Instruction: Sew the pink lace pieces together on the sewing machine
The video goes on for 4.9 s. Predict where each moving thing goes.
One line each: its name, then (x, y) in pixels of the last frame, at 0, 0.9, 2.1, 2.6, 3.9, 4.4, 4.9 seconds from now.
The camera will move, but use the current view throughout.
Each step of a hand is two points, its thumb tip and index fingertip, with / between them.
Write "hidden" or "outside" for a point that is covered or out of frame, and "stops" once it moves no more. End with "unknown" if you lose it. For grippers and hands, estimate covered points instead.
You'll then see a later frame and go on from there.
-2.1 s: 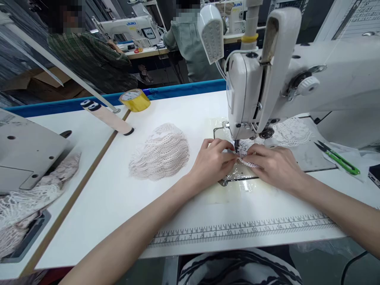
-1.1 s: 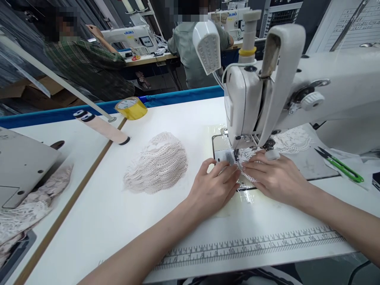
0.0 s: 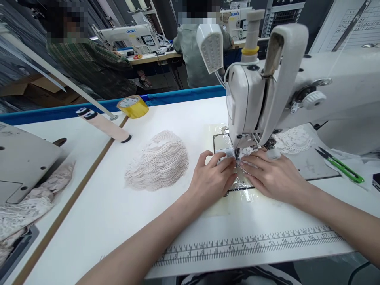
left hand: (236, 171)/(237, 165) (236, 169)/(236, 162) (237, 176)/(231, 154) (243, 183)/(243, 169) (235, 173)/(240, 163) (239, 162)/(241, 162) (238, 160)/(241, 161)
right hand: (248, 171)/(242, 166) (247, 170)/(242, 161) (262, 171)/(247, 173) (261, 171)/(247, 175) (248, 161)/(245, 160) (244, 157)/(247, 157) (244, 157)/(248, 157)

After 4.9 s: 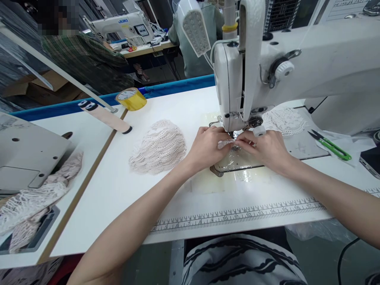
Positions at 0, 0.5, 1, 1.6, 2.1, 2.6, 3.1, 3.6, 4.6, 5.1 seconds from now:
pink lace piece: (228, 145) (227, 143) (226, 143) (225, 141) (224, 140) (222, 139) (222, 137) (221, 135) (192, 188) (162, 205)
left hand: (231, 143)/(234, 145) (230, 161)/(236, 156) (229, 162)/(235, 154) (229, 156)/(235, 149) (231, 161)/(235, 153) (230, 159)/(232, 151) (230, 157)/(232, 149) (230, 155)/(231, 144) (188, 157)/(188, 171) (159, 174)/(164, 186)
right hand: (236, 140)/(240, 141) (241, 155)/(238, 158) (243, 157)/(239, 159) (241, 155)/(239, 155) (249, 149)/(238, 153) (247, 149)/(237, 151) (246, 149)/(235, 146) (249, 147)/(238, 143) (209, 197)/(191, 178) (183, 190)/(177, 181)

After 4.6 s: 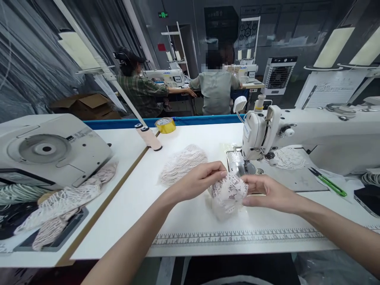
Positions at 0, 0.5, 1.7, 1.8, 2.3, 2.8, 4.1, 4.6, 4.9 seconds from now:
pink lace piece: (228, 195) (206, 205) (204, 215) (205, 215) (210, 213) (218, 211) (232, 179) (234, 172) (230, 168)
left hand: (227, 172)/(224, 183) (210, 180)/(207, 191) (223, 198)/(216, 200) (222, 198)/(218, 200) (226, 197)/(224, 196) (234, 190)/(234, 196) (233, 149)/(231, 154) (245, 186)/(246, 180) (247, 189)/(248, 177)
right hand: (242, 202)/(227, 187) (224, 194)/(215, 190) (218, 195)/(222, 208) (218, 203)/(220, 208) (223, 201)/(225, 207) (234, 198)/(235, 203) (263, 176)/(253, 176) (261, 180)/(249, 178) (262, 176)/(251, 172)

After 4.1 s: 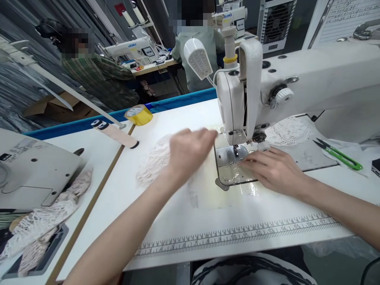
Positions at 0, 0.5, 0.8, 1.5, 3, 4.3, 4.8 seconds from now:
pink lace piece: (217, 173) (219, 162) (215, 158) (214, 150) (213, 149) (223, 158) (217, 198)
left hand: (212, 135)/(212, 141) (234, 178)/(234, 171) (236, 181)/(238, 165) (234, 172)/(236, 157) (233, 167)/(234, 154) (220, 156)/(220, 163) (216, 180)/(215, 193)
right hand: (255, 164)/(243, 164) (253, 167)/(239, 165) (254, 162)/(241, 159) (254, 159)/(242, 150) (252, 158)/(241, 148) (253, 160)/(244, 154) (232, 203)/(234, 196)

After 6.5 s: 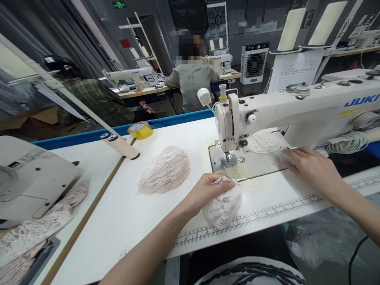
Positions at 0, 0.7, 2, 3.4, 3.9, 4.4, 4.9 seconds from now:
pink lace piece: (222, 204) (230, 203) (231, 205) stops
green thread snips: (287, 150) (291, 151) (283, 167) (249, 201) stops
white fabric scrap: (321, 153) hidden (275, 173) (286, 174) stops
left hand: (236, 185)/(229, 195) (225, 204)/(229, 209) (227, 204)/(226, 212) stops
right hand: (286, 159)/(283, 154) (302, 157)/(293, 154) (280, 172)/(274, 160) (256, 208)/(241, 189) stops

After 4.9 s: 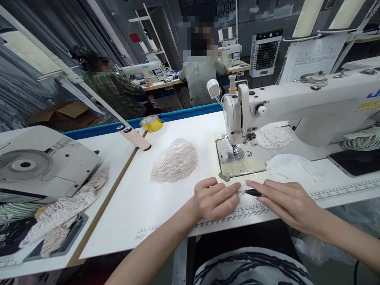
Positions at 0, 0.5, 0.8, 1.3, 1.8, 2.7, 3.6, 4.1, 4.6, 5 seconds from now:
pink lace piece: (242, 195) (242, 195) (236, 189) (223, 183) (224, 190) (215, 186) (218, 192) (216, 195) (215, 197) (223, 195)
green thread snips: (255, 192) (269, 190) (279, 170) (309, 161) (251, 173) (225, 169) (245, 176) (221, 178) (250, 165) (295, 159)
white fabric scrap: (296, 168) (296, 168) (296, 168) (298, 156) (315, 156) stops
left hand: (235, 195)/(233, 201) (234, 195)/(233, 201) (234, 186)/(232, 192) (224, 160)/(221, 162) (233, 166)/(235, 171) (229, 175)/(227, 163) (225, 176)/(224, 175) (227, 179)/(228, 178) (227, 178)/(228, 179) (227, 175)/(231, 174)
right hand: (263, 200)/(248, 181) (250, 189)/(245, 188) (261, 171)/(261, 176) (306, 161)/(302, 156) (239, 175)/(236, 173) (231, 175)/(229, 174) (240, 180)/(240, 174) (229, 184)/(219, 175) (252, 169)/(247, 159) (262, 167)/(257, 162)

